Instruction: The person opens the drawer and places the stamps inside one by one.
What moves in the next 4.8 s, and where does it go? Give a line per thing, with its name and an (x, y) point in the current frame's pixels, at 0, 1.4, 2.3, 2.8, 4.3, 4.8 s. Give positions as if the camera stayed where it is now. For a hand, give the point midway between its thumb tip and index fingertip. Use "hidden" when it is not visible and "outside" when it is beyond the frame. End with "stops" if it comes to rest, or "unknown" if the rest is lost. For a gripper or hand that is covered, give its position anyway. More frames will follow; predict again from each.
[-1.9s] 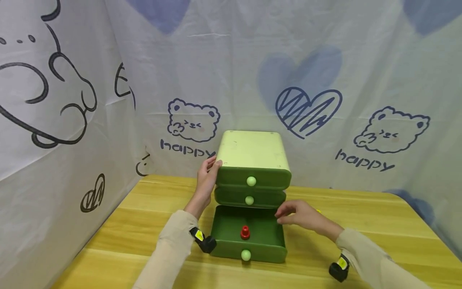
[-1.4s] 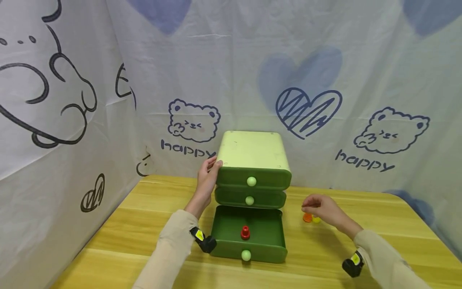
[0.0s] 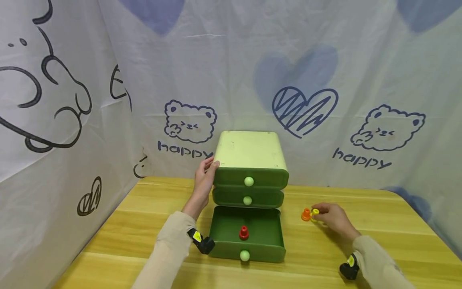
yellow stamp: (315, 214) (315, 208) (290, 216) (283, 217) (264, 231) (257, 231)
right hand: (306, 209) (306, 206) (283, 212) (276, 212) (259, 227) (253, 228)

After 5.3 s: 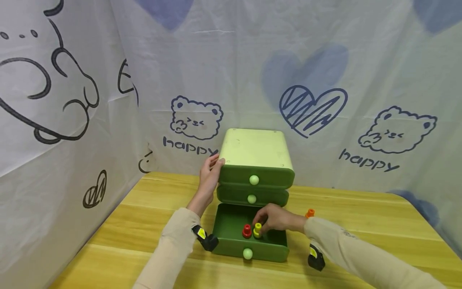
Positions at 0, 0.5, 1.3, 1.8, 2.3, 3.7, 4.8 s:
right hand: (254, 226) (252, 226) (252, 225) (254, 222) (261, 213) (307, 204) (304, 210)

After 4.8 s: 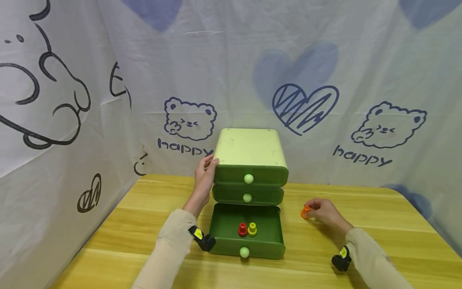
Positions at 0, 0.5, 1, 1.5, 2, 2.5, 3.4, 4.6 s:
orange stamp: (306, 212) (305, 213) (302, 215) (294, 217) (289, 217) (284, 220) (267, 228) (257, 228)
right hand: (300, 208) (298, 209) (295, 209) (288, 211) (283, 211) (277, 214) (263, 223) (255, 223)

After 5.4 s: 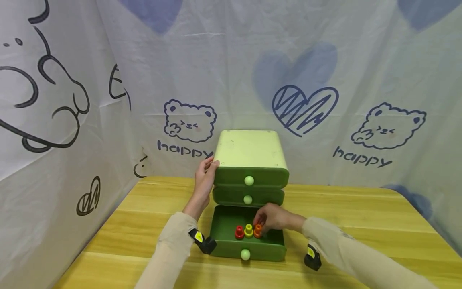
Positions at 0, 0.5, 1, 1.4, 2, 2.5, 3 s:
green drawer with round knob: (248, 235) (248, 235) (248, 235) (248, 235) (246, 232) (248, 225) hidden
right hand: (255, 225) (253, 220) (245, 255) (241, 258) (238, 251) (242, 237) unknown

